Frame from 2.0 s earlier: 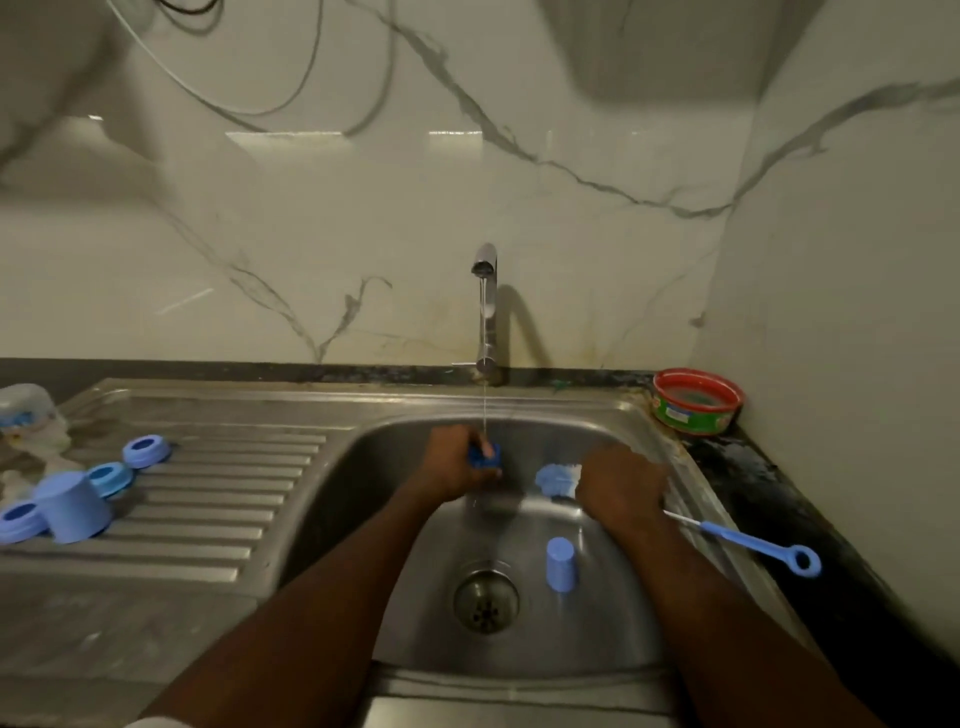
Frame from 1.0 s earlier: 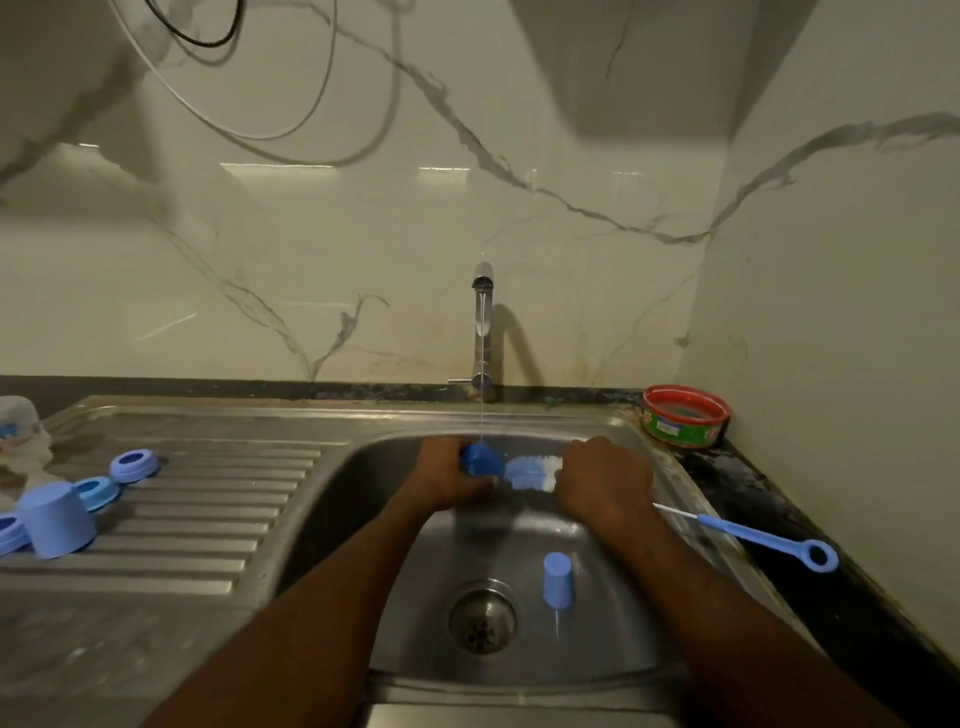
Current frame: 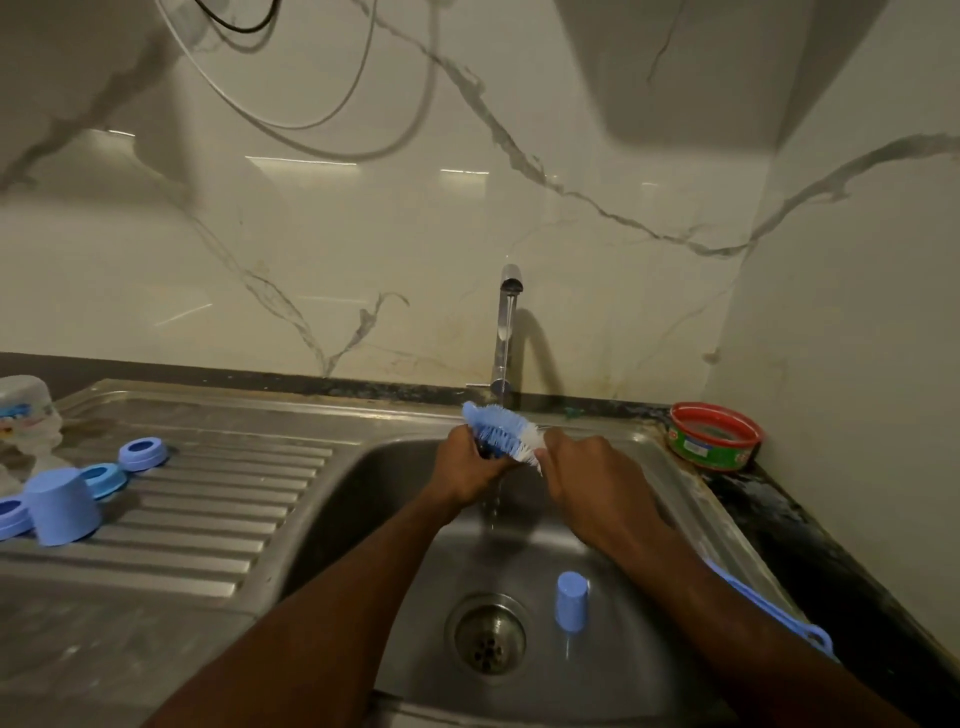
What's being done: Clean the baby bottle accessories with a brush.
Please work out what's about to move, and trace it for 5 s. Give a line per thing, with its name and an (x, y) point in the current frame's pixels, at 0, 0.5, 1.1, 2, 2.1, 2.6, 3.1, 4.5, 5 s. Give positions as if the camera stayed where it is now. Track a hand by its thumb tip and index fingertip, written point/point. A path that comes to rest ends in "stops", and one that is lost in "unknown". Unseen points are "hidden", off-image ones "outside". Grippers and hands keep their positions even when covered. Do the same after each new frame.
blue and white bottle brush: (510, 432) (521, 430) (535, 433) (540, 443) (541, 441) (529, 423) (520, 402) (514, 408) (532, 424)
translucent dark blue bottle cap: (487, 444) (501, 450) (506, 444) (496, 430) (495, 433) (510, 439) (528, 436) (491, 418) (524, 446)
left hand: (519, 456)/(503, 428) (517, 462)/(505, 440) (508, 441)/(500, 434) (483, 432)/(488, 428) (478, 431)/(485, 428) (498, 433)/(506, 426) (511, 434)/(524, 428) (482, 410)/(494, 404) (505, 426)/(464, 381)
right hand: (537, 457)/(547, 435) (550, 450)/(558, 431) (558, 468)/(570, 445) (566, 469)/(573, 463) (562, 465)/(571, 457) (547, 445)/(560, 432) (549, 447)/(558, 410) (534, 445)/(550, 423) (558, 442)/(568, 431)

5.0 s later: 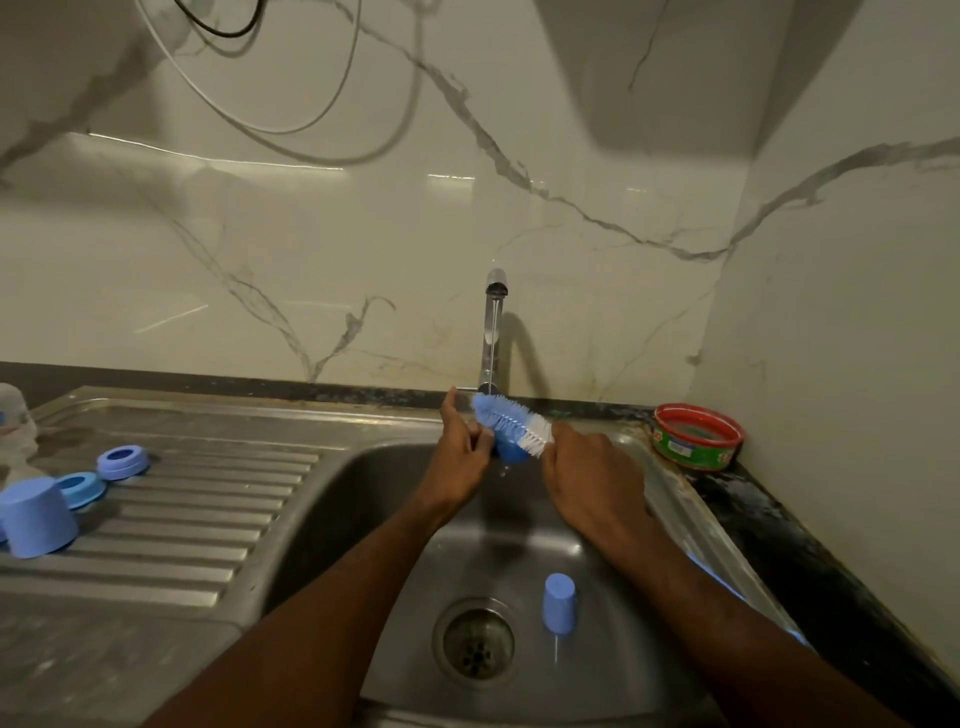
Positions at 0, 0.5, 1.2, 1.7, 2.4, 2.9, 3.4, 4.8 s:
blue and white bottle brush: (518, 426) (533, 427) (516, 436) (520, 427) (541, 416) (511, 415) (555, 416) (553, 451)
translucent dark blue bottle cap: (510, 449) (521, 443) (493, 432) (491, 430) (502, 411) (489, 419) (491, 443) (479, 459)
left hand: (491, 429)/(450, 385) (515, 449)/(496, 388) (496, 450)/(496, 403) (478, 433)/(493, 422) (490, 417)/(477, 397) (483, 418)/(483, 407) (490, 424)/(485, 417) (477, 472)/(488, 435)
right hand: (543, 444)/(554, 433) (549, 461)/(568, 432) (530, 471)/(544, 443) (529, 445)/(525, 449) (541, 442)/(528, 448) (550, 453)/(552, 428) (585, 450)/(593, 421) (576, 446)/(587, 437)

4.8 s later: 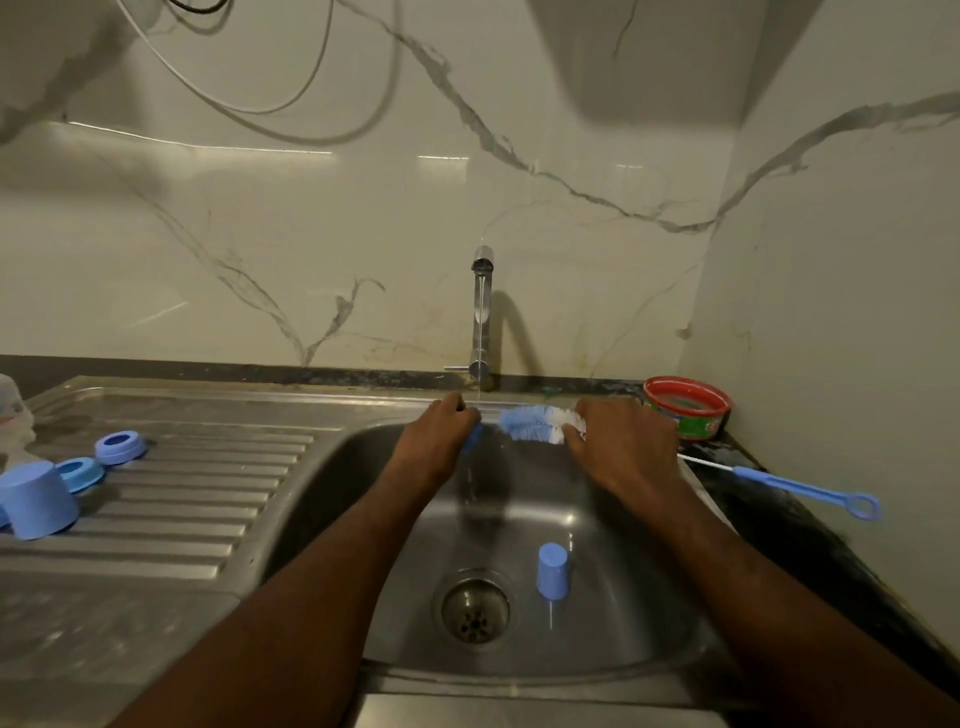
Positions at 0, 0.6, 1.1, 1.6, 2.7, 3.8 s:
blue and white bottle brush: (543, 425) (499, 437) (500, 434) (497, 432) (505, 421) (510, 435)
left hand: (469, 448)/(480, 412) (501, 469)/(486, 418) (494, 466)/(482, 409) (491, 463)/(476, 406) (496, 462)/(484, 406) (490, 477)/(491, 433)
right hand: (564, 419)/(576, 411) (520, 429)/(531, 418) (516, 429)/(526, 414) (515, 428)/(525, 414) (528, 423)/(538, 410) (529, 432)/(537, 414)

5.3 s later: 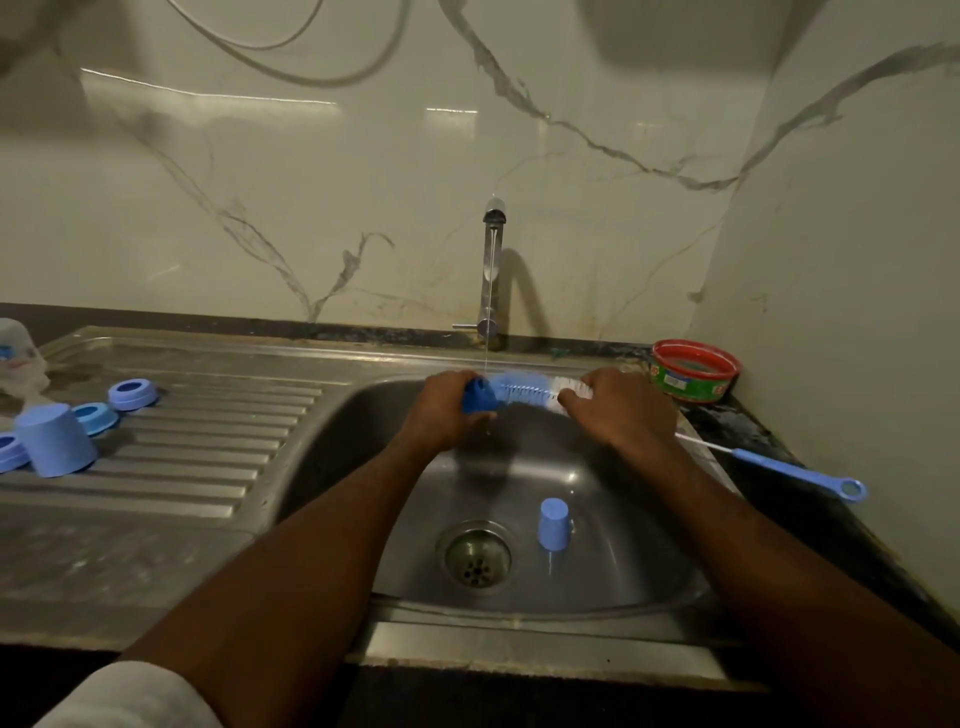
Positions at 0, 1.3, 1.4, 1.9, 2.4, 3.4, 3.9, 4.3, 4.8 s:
blue and white bottle brush: (540, 392) (548, 436) (546, 438) (543, 440) (539, 444) stops
translucent dark blue bottle cap: (478, 396) (483, 399) (479, 417) (485, 423) (486, 407) (476, 400) (478, 399) (471, 429) (499, 419)
left hand: (490, 415)/(480, 379) (482, 418)/(475, 376) (472, 422)/(482, 388) (494, 432)/(478, 399) (498, 419)/(481, 388) (487, 412)/(473, 378) (491, 411)/(476, 378) (466, 427)/(479, 390) (493, 428)/(503, 386)
right hand: (561, 389)/(583, 393) (567, 425)/(587, 417) (565, 427)/(585, 420) (563, 427)/(581, 416) (560, 430)/(576, 420) (561, 435)/(581, 429) (557, 437)/(577, 434) (556, 433)/(570, 422) (564, 430)/(573, 415)

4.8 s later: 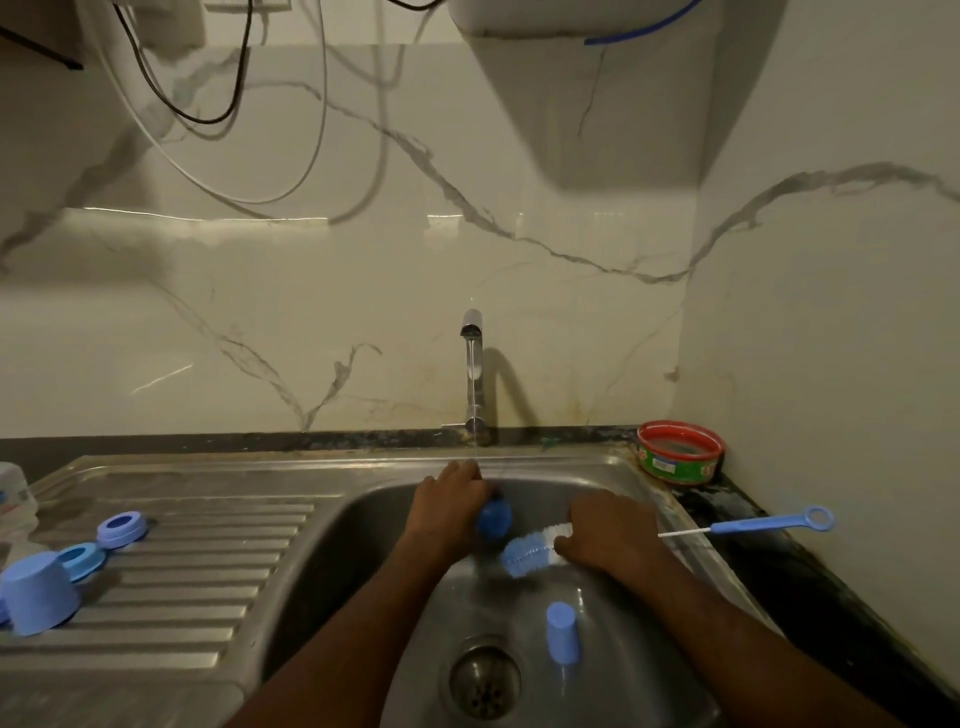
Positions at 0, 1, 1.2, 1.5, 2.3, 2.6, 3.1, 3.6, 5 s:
blue and white bottle brush: (540, 551) (534, 560) (527, 515) (526, 514) (521, 514) (524, 533) (519, 526) (343, 479) (451, 504)
translucent dark blue bottle cap: (494, 519) (467, 558) (457, 525) (462, 501) (450, 508) (447, 545) (444, 542) (266, 496) (112, 561)
left hand: (488, 530)/(494, 484) (466, 574)/(458, 555) (462, 532)/(454, 507) (478, 519)/(464, 496) (459, 534)/(446, 499) (453, 563)/(444, 526) (452, 555)/(440, 521) (270, 515)/(249, 475) (374, 512)/(360, 496)
right hand: (559, 527)/(566, 509) (557, 541)/(570, 529) (551, 505)/(561, 497) (558, 516)/(570, 503) (543, 511)/(560, 502) (550, 521)/(562, 505) (543, 516)/(557, 510) (366, 467)/(390, 466) (478, 497)/(492, 489)

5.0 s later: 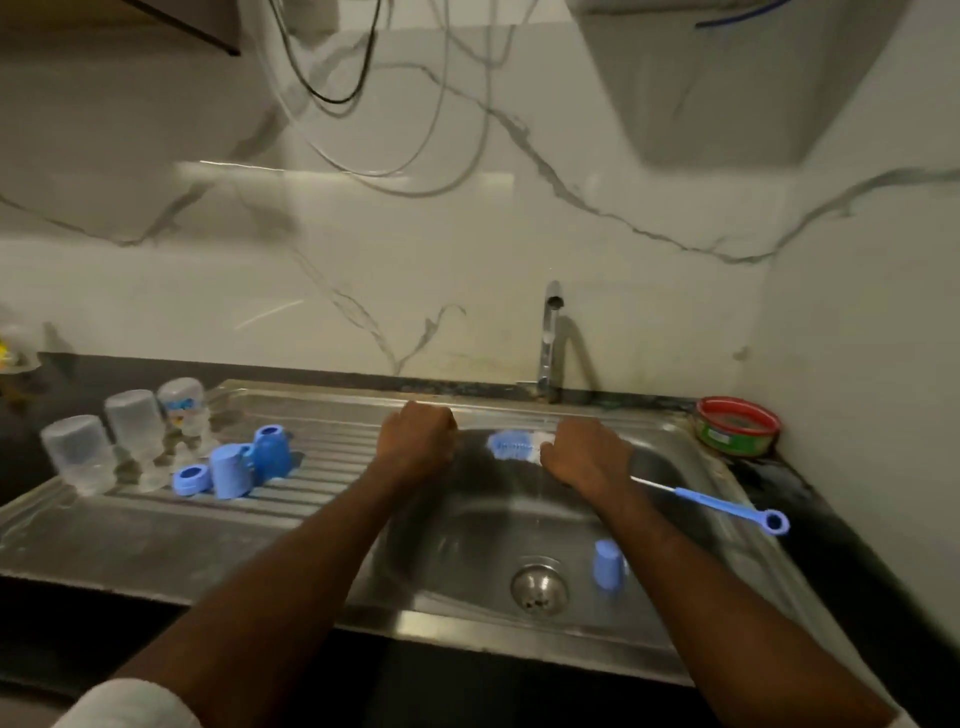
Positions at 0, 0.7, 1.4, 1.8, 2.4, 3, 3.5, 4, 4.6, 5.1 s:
blue and white bottle brush: (523, 446) (601, 496) (593, 484) (590, 486) (594, 427) (567, 409) (564, 408) (566, 406) (556, 413) (565, 393)
small light blue bottle cap: (607, 564) (607, 564) (535, 453) (543, 446) (544, 430) (535, 425) (540, 427) (546, 425) (539, 414) (543, 412)
left hand: (460, 445)/(449, 431) (597, 560)/(585, 527) (542, 466)/(532, 445) (553, 451)/(548, 426) (558, 436)/(555, 427) (550, 431)/(540, 425) (551, 431)/(547, 432) (553, 438)/(553, 419) (546, 413)/(554, 427) (545, 410)/(555, 421)
right hand: (547, 443)/(558, 438) (626, 495)/(629, 491) (618, 485)/(620, 478) (612, 485)/(618, 475) (618, 441)/(626, 435) (589, 423)/(603, 413) (588, 421)/(594, 413) (586, 418)/(595, 409) (578, 427)/(579, 413) (589, 406)/(593, 399)

